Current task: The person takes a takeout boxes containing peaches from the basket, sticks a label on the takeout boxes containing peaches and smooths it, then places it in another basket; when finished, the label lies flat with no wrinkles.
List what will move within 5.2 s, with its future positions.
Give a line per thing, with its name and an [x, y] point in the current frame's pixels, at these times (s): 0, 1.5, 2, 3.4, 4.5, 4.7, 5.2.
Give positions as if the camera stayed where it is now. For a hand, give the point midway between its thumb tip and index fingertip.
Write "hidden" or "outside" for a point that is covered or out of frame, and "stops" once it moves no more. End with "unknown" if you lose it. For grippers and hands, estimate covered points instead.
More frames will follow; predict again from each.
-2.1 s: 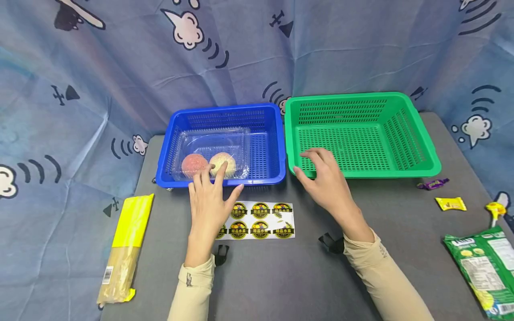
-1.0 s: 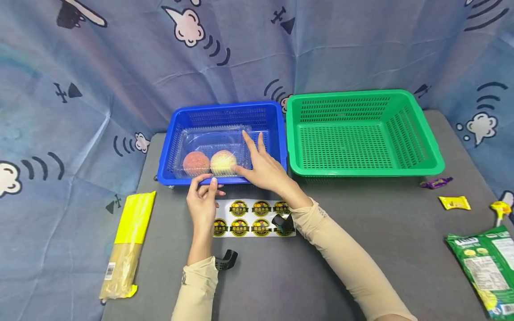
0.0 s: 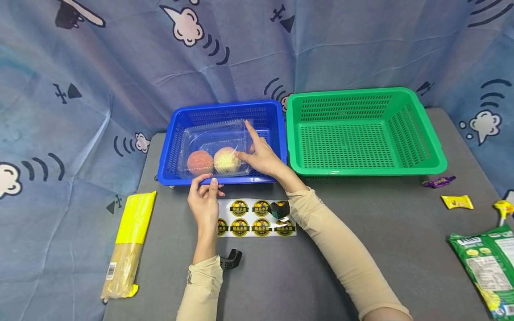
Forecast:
clear plastic box of peaches: [215, 149] [244, 137] [298, 147] [362, 221] [356, 219] stops
right hand: [249, 137] [286, 129] [353, 145] [423, 215] [410, 212] stops

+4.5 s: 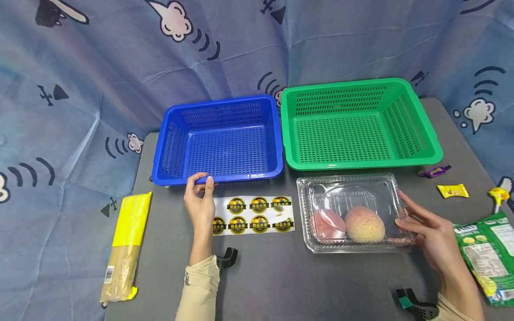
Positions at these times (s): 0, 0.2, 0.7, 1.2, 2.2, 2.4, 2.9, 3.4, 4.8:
round black and gold label: [236, 205] [236, 205] [236, 205] [236, 205] [236, 205] [236, 205] [236, 205] [236, 205] [251, 208]
left hand: [219, 176] [219, 176] [219, 176] [219, 176] [219, 176] [219, 175] [217, 177] [212, 191] [239, 204]
right hand: [406, 203] [404, 203] [403, 203] [404, 202] [378, 195] [360, 192] [328, 194] [297, 201] [269, 215]

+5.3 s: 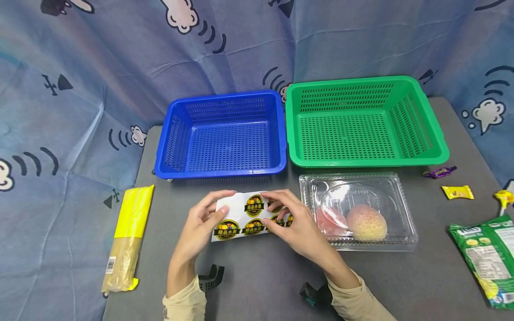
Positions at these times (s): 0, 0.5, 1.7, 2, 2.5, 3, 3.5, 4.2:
white sheet of labels: [259, 215] [263, 222] [267, 221] [266, 221] [268, 219] stops
round black and gold label: [254, 206] [265, 210] [275, 207] [282, 207] [292, 209] [298, 210] stops
left hand: [241, 200] [254, 206] [253, 207] [252, 207] [252, 207] [253, 207] [252, 206] [249, 204]
right hand: [270, 208] [271, 210] [281, 209] [286, 210] [290, 206] [293, 206] [297, 206] [302, 205]

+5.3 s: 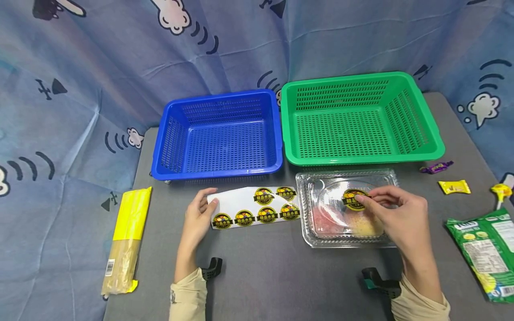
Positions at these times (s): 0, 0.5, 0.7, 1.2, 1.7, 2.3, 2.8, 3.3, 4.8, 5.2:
left hand: [226, 194] [228, 195] [248, 197] [285, 202] [311, 207] [324, 212] stops
right hand: [370, 198] [367, 200] [364, 200] [364, 199] [363, 200] [361, 200] [360, 200] [360, 200] [362, 198] [362, 194]

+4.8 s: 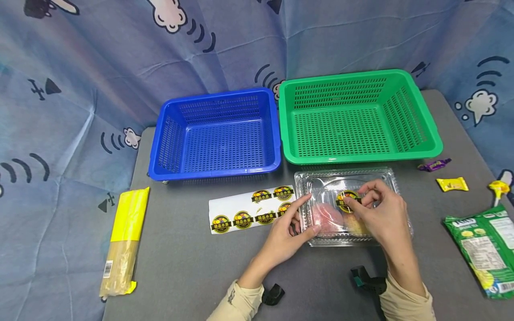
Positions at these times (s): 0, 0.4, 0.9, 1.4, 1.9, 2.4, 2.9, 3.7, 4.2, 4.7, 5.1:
clear plastic box of peaches: [352, 207] [351, 206] [351, 207] [352, 207] [351, 207] [351, 206] [346, 208] [352, 215] [364, 189] [353, 129] [347, 113]
round black and gold label: [348, 202] [347, 202] [347, 201] [348, 202] [347, 202] [348, 202] [343, 204] [345, 209] [353, 182] [345, 125] [344, 104]
left hand: [323, 211] [323, 211] [323, 211] [323, 211] [323, 211] [323, 211] [316, 213] [309, 214] [310, 189] [308, 138] [313, 116]
right hand: [361, 196] [361, 193] [368, 190] [358, 192] [365, 199] [371, 192] [410, 174] [418, 153] stops

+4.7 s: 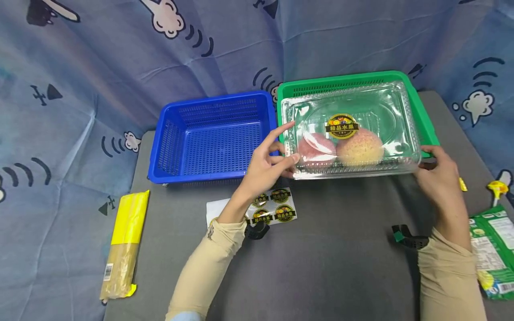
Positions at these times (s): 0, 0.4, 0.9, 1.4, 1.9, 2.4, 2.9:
clear plastic box of peaches: [349, 130] [343, 114] [336, 116] [337, 118] [341, 116] stops
round black and gold label: [341, 127] [340, 106] [335, 109] stops
left hand: [305, 140] [309, 118] [313, 112] [318, 114] stops

